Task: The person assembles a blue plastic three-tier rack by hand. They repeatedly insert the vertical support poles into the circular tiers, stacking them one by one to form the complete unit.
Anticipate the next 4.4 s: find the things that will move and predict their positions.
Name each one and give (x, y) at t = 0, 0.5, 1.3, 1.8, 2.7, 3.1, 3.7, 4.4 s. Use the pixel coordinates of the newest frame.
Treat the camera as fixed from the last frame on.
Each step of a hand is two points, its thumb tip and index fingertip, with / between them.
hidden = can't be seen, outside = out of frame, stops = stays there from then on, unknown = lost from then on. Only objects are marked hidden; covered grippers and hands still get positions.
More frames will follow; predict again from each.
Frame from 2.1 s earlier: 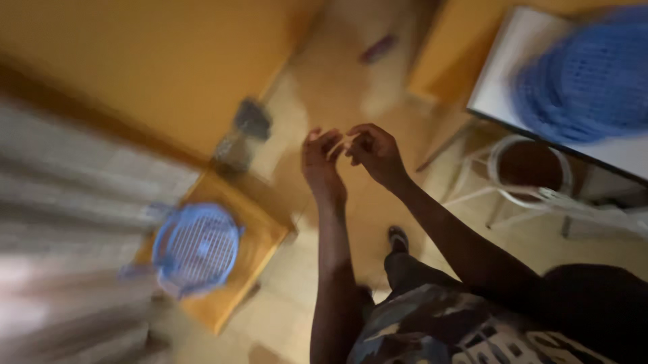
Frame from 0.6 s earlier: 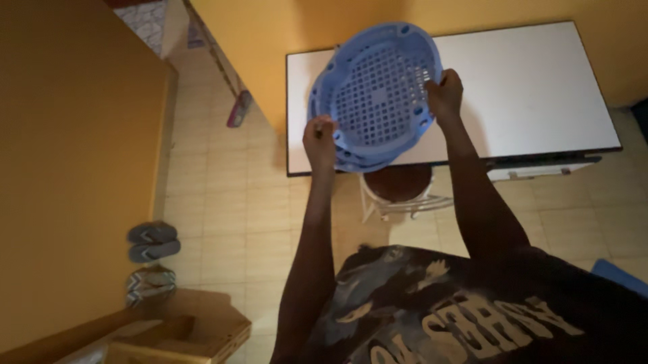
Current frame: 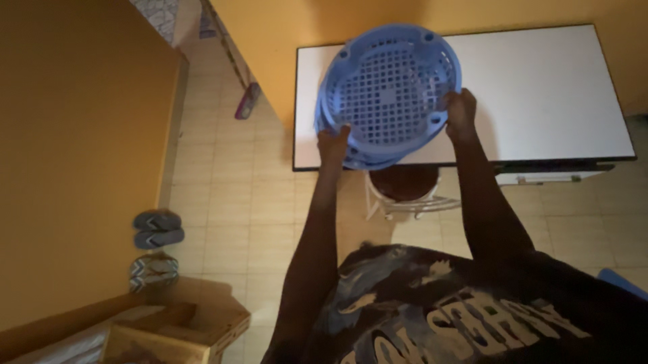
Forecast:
blue round basket tier: (390, 93) (382, 86) (389, 96) (337, 35) (44, 288) outside outside outside
blue rack base tier with poles and feet: (57, 325) (57, 325) (57, 325) (57, 325) (57, 325) (57, 325) (102, 296) (71, 350)
left hand: (346, 127)/(337, 129) (343, 118)/(332, 124) (334, 103)/(324, 105) (296, 92)/(303, 90) (73, 269)/(70, 273) outside/(24, 354) (115, 317)/(117, 320) (38, 303)/(49, 303)
right hand: (447, 96)/(447, 95) (435, 97)/(431, 91) (452, 92)/(460, 86) (427, 92)/(445, 86) (178, 262)/(142, 243) (133, 288)/(122, 285) (83, 285)/(73, 274) (83, 242)/(74, 223)

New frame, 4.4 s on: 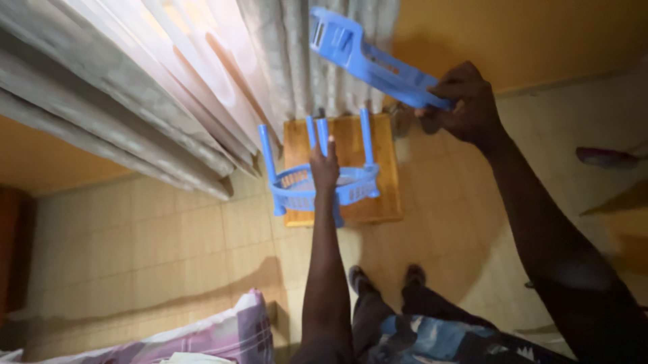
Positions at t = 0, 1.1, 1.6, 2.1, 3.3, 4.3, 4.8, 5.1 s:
blue round basket tier: (377, 63) hidden (465, 65) (459, 141) outside (556, 24) (523, 27) (516, 21)
blue rack base tier with poles and feet: (325, 186) hidden outside (526, 362) hidden hidden hidden hidden
left hand: (330, 139)/(328, 144) (292, 173)/(292, 178) (253, 78)/(270, 101) (330, 35)/(323, 53) (430, 181)/(411, 172) (414, 225)/(396, 216) (418, 233)/(398, 220) (426, 224)/(408, 213)

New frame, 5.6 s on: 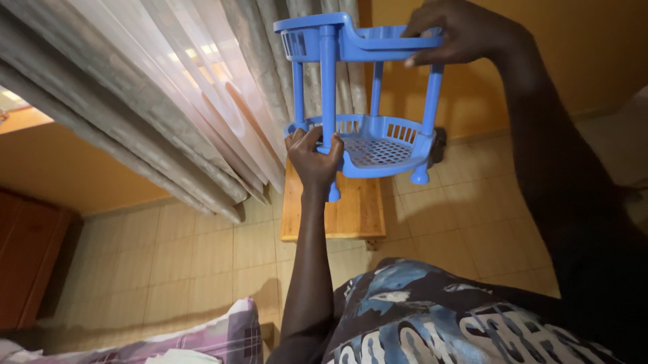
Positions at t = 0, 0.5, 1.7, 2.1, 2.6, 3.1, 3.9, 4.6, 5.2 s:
blue round basket tier: (356, 39) (349, 79) (326, 84) (308, 72) (323, 63) (346, 66) (363, 90) (348, 75) (342, 79)
blue rack base tier with poles and feet: (360, 148) (361, 167) (345, 171) (332, 160) (345, 151) (359, 151) (378, 173) (363, 166) (358, 169)
left hand: (335, 136)/(327, 133) (342, 117)/(336, 112) (309, 102)/(324, 107) (289, 93)/(306, 95) (273, 89)/(283, 95) (387, 79)/(393, 83) (359, 101)/(374, 107) (369, 94)/(379, 103) (361, 96)/(371, 105)
right hand: (408, 70)/(403, 51) (340, 60)/(346, 40) (307, 65)/(310, 68) (380, 44)/(392, 28) (383, 88)/(383, 105) (379, 109)/(387, 94) (346, 59)/(355, 50) (357, 39)/(362, 38) (355, 39)/(361, 47)

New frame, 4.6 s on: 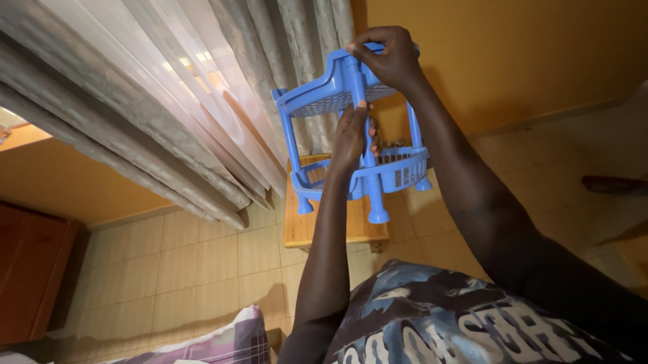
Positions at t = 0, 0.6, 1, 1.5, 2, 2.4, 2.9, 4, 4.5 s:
blue round basket tier: (342, 83) (336, 87) (324, 86) (324, 76) (325, 60) (342, 45) (339, 48) (336, 74) (332, 84)
blue rack base tier with poles and feet: (359, 172) (355, 175) (351, 172) (350, 167) (356, 156) (352, 144) (356, 147) (347, 161) (345, 168)
left hand: (363, 102)/(374, 110) (356, 103)/(365, 112) (347, 98)/(354, 110) (334, 94)/(347, 109) (290, 101)/(311, 109) (302, 91)/(297, 90) (381, 86)/(377, 91) (364, 110)/(363, 112) (346, 108)/(346, 113)
right hand: (350, 48)/(355, 47) (349, 48)/(354, 56) (334, 53)/(337, 54) (353, 51)/(357, 27) (399, 103)/(395, 107) (394, 94)/(397, 95) (371, 116)/(379, 104) (342, 58)/(340, 50) (335, 60)/(330, 59)

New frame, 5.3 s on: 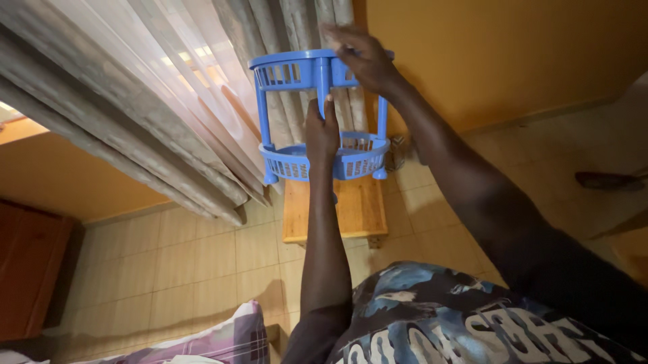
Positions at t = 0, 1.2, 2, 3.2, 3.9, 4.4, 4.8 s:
blue round basket tier: (319, 70) (318, 63) (321, 78) (325, 60) (320, 75) (326, 142) (330, 148)
blue rack base tier with poles and feet: (324, 158) (343, 151) (337, 169) (353, 142) (365, 122) (332, 164) (335, 163)
left hand: (329, 101)/(329, 105) (350, 65)/(357, 73) (328, 93)/(338, 102) (252, 96)/(246, 97) (342, 109)/(327, 81) (335, 179)/(338, 171) (339, 189)/(341, 182)
right hand: (339, 44)/(332, 27) (364, 109)/(364, 110) (322, 55)/(315, 56) (362, 83)/(369, 96) (345, 128)/(350, 122) (360, 159)/(365, 168) (367, 160)/(368, 168)

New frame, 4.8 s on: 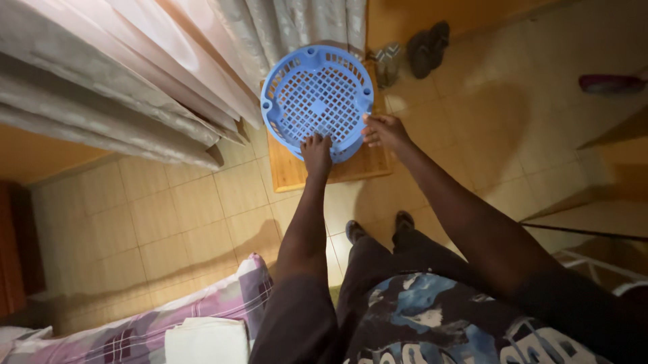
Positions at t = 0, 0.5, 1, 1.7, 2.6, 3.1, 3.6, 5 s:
blue round basket tier: (318, 103) (318, 143) (318, 143) (318, 143) (318, 143) (318, 143) (318, 143) (338, 97)
blue rack base tier with poles and feet: (324, 121) (333, 152) (333, 152) (333, 152) (333, 152) (333, 152) (333, 152) (361, 206)
blue plastic support pole: hidden hidden outside outside (473, 105) (307, 141) (325, 111) (325, 111)
blue plastic support pole: hidden hidden outside outside (639, 90) (386, 143) (358, 142) (425, 178)
left hand: (329, 149)/(330, 141) (496, 111)/(499, 98) outside outside (460, 112)/(463, 115) (312, 140)/(311, 138) (304, 151)/(297, 170) (307, 140)/(323, 129)
right hand: (365, 117)/(366, 126) (535, 102)/(514, 102) outside outside (613, 107)/(591, 105) (390, 153)/(389, 151) (365, 148)/(370, 143) (377, 146)/(387, 140)

